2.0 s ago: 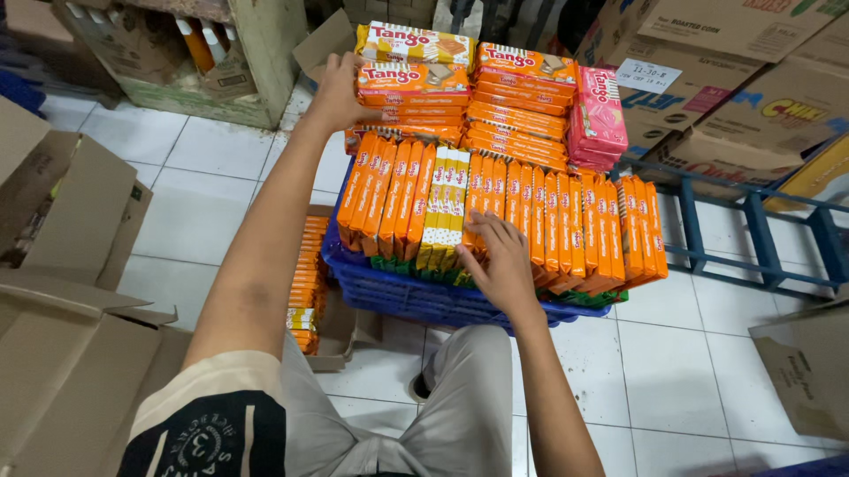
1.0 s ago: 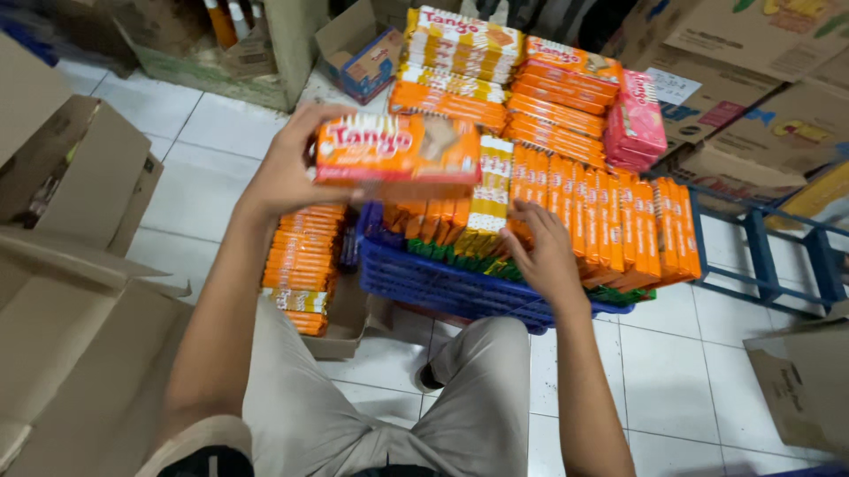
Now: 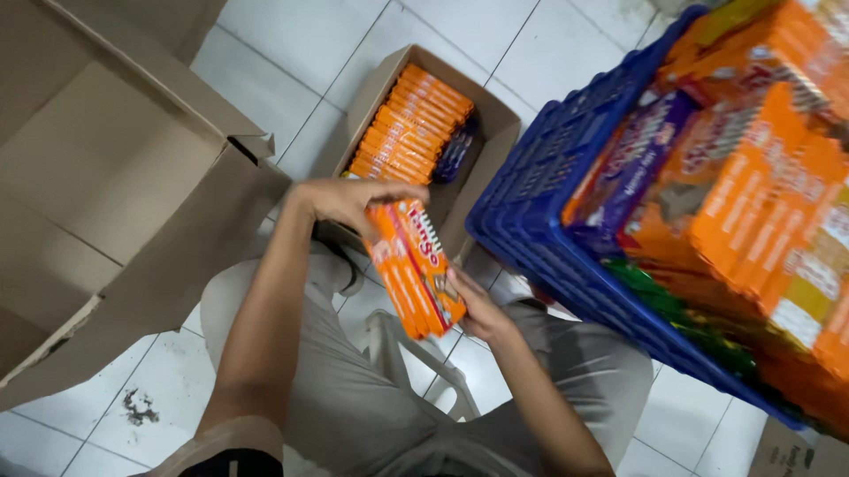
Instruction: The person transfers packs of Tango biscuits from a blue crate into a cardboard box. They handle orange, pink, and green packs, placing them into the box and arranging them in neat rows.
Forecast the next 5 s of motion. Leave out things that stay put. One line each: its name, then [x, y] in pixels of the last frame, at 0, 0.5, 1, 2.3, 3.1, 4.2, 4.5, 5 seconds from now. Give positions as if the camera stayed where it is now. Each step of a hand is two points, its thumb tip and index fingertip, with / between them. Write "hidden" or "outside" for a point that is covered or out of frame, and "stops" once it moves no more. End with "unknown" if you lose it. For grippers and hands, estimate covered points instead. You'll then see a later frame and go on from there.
stack of orange Tango packs: [414, 269] [386, 195] [389, 190] [377, 186] stops
stack of yellow-white Tango packs: hidden hidden hidden outside outside [412, 256] [415, 258] [431, 194]
left hand: [377, 263]/[426, 212] [371, 199]/[353, 179] [365, 201]/[350, 184] outside outside [362, 265]/[397, 221] [369, 260]/[404, 219] [380, 213]/[367, 175]
right hand: [450, 280]/[441, 269] [387, 197]/[398, 203] [381, 202]/[387, 196] [821, 349]/[841, 317] [821, 347]/[843, 318] [462, 252]/[457, 247] [430, 261]/[430, 253] [429, 205]/[449, 204]

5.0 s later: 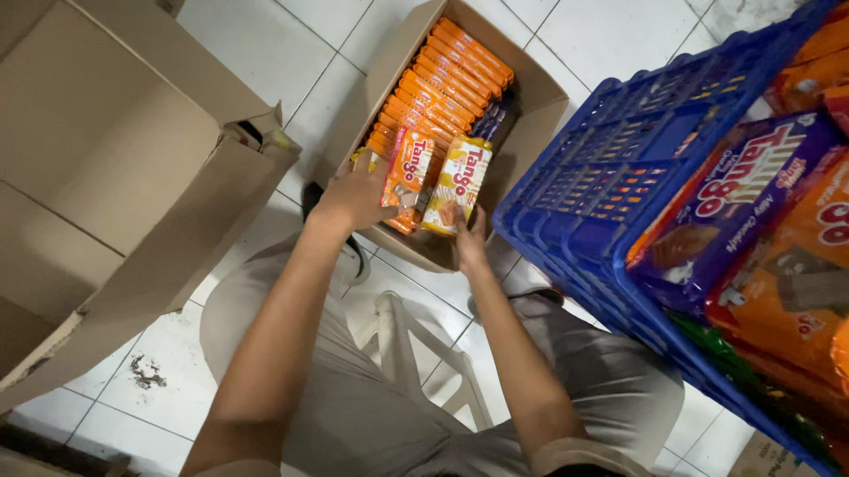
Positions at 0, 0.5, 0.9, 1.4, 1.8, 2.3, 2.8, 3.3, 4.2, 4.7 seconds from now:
stack of yellow-white Tango packs: [456, 186] [426, 180] [416, 192] stops
stack of orange Tango packs: outside outside outside outside outside outside outside outside [401, 160] [390, 164]
left hand: [402, 220]/[388, 171] [398, 214]/[383, 180] [404, 208]/[388, 175] [487, 202]/[487, 177] outside outside outside outside [398, 212]/[362, 176] [392, 214]/[364, 184]
right hand: [456, 205]/[477, 201] [431, 207]/[443, 195] [444, 219]/[460, 182] outside outside outside outside outside [452, 300]/[446, 290] [734, 460]/[751, 455]

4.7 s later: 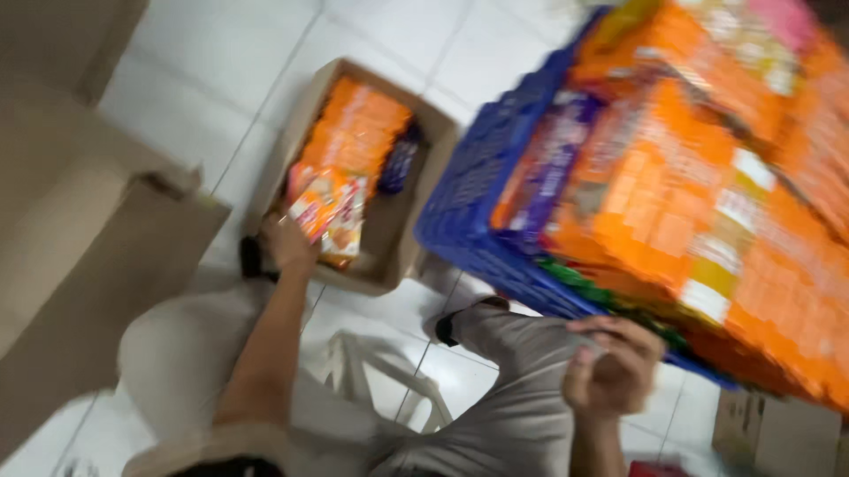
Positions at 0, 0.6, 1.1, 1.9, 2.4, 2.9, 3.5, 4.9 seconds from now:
stack of pink Tango packs: outside outside outside outside [590, 185] [371, 226] [357, 219] [335, 195]
left hand: [322, 248]/[291, 225] [671, 207]/[703, 134] outside outside [548, 324]/[555, 183] [355, 308]/[347, 235] [374, 308]/[355, 265] [563, 305]/[574, 224]
right hand: [591, 354]/[602, 346] [807, 358]/[830, 345] [795, 369]/[813, 345] [773, 366]/[793, 336] [841, 400]/outside [383, 272]/[408, 234] [354, 242]/[374, 229] [735, 360]/[784, 340]

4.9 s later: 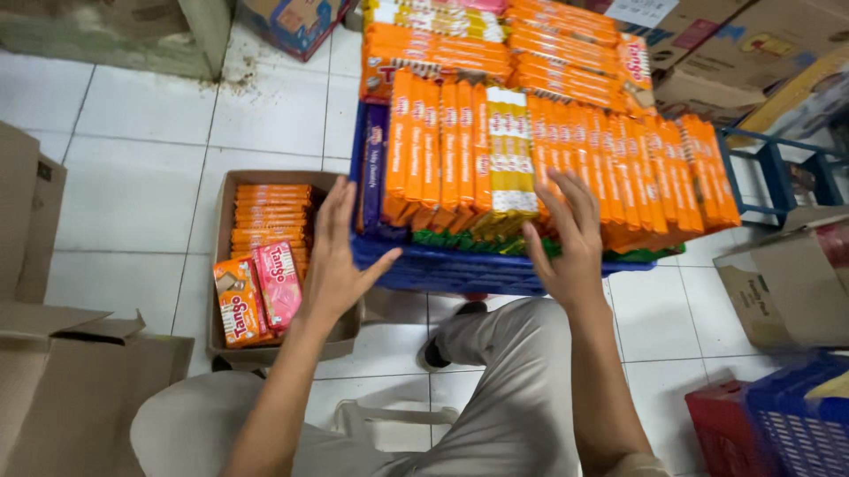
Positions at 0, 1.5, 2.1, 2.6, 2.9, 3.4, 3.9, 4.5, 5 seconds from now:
stack of orange Tango packs: [411, 148] [227, 297] [299, 379] [304, 314] [285, 310] [282, 319] [253, 201] [265, 188] [265, 184]
left hand: [398, 254]/[353, 188] [175, 346]/[176, 290] [201, 394]/[247, 352] [223, 291]/[244, 285] [266, 300]/[258, 282] [275, 348]/[266, 296] [236, 302]/[199, 279] [278, 297]/[244, 281] [284, 298]/[246, 284]
right hand: [527, 227]/[535, 194] [328, 335]/[330, 306] [310, 381]/[312, 401] [319, 315]/[325, 295] [285, 328]/[302, 307] [282, 345]/[259, 296] [241, 228]/[259, 194] [267, 198]/[254, 174] [268, 194]/[250, 169]

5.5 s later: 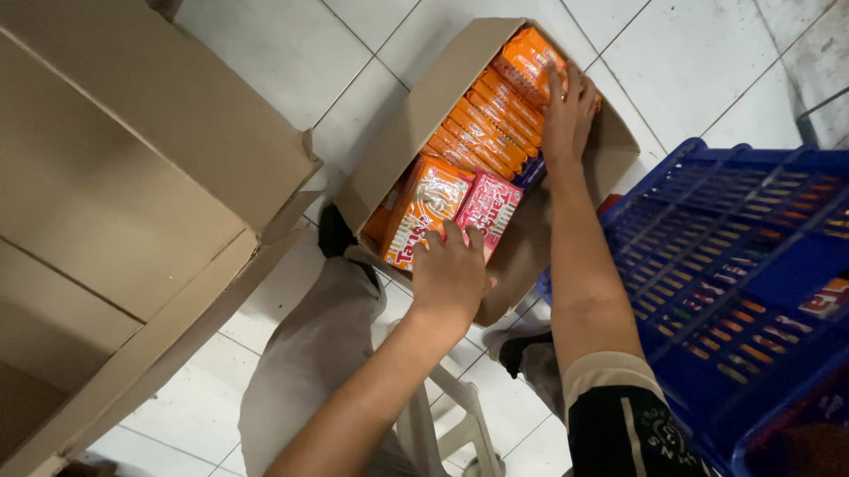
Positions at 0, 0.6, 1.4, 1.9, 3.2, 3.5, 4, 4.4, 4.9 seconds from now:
stack of yellow-white Tango packs: hidden hidden [466, 238] [466, 238] [463, 233] [476, 232] [493, 138] [494, 124] [503, 138]
stack of pink Tango packs: [488, 213] [481, 226] [528, 193] [520, 123] [529, 112] stops
stack of orange Tango packs: [537, 66] [565, 92] stops
left hand: [495, 290]/[469, 236] [471, 269]/[446, 221] [456, 273]/[431, 232] [461, 277]/[434, 232] [434, 291]/[418, 257] [437, 294]/[421, 260] [446, 292]/[424, 257] [447, 295]/[425, 256] [422, 242]/[395, 224]
right hand: [551, 103]/[558, 65] [503, 201]/[531, 195] [521, 239]/[560, 206] [513, 143]/[528, 113] [449, 239]/[462, 240] [466, 244]/[491, 236] [508, 178]/[528, 145] [497, 161]/[524, 126] [419, 240]/[434, 225]

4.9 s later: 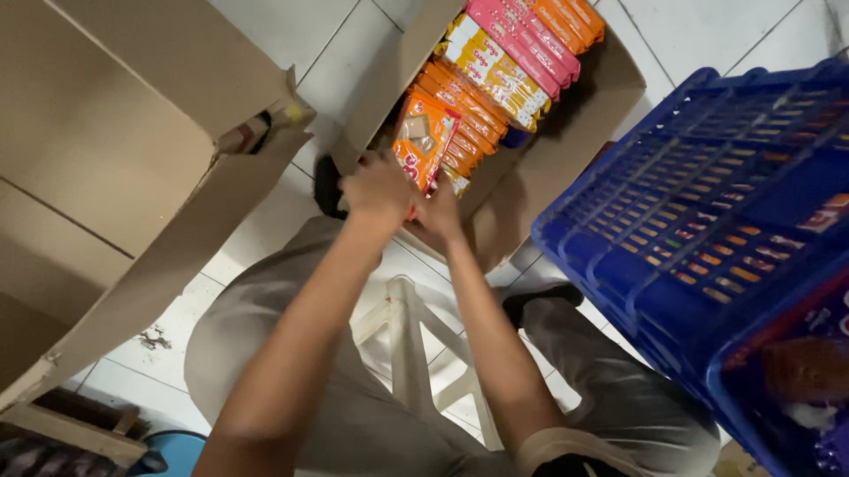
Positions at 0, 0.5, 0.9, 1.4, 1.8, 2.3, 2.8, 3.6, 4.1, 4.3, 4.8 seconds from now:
stack of orange Tango packs: hidden [415, 140] [415, 140] [415, 140] [415, 140] [415, 140] [415, 140] [410, 143] [453, 149] [449, 139] [443, 133]
stack of orange Tango packs: [422, 143] [468, 191] [459, 217] [476, 168] [467, 106] [456, 92] [460, 94] [472, 104] stops
left hand: [411, 185]/[384, 168] [452, 242]/[424, 189] [418, 248]/[445, 197] [429, 224]/[426, 153] [441, 230]/[427, 185] [444, 230]/[427, 190] [452, 233]/[436, 188] [401, 189]/[380, 158] [431, 200]/[413, 170] [427, 211]/[419, 169] [421, 216]/[411, 177]
right hand: [409, 184]/[426, 170] [459, 215]/[456, 209] [466, 250]/[542, 227] [483, 219]/[503, 172] [472, 150]/[487, 102] [454, 131]/[459, 97] [467, 141]/[462, 96] [412, 161]/[422, 169] [464, 195]/[471, 168] [450, 174]/[459, 146] [443, 183]/[456, 140]

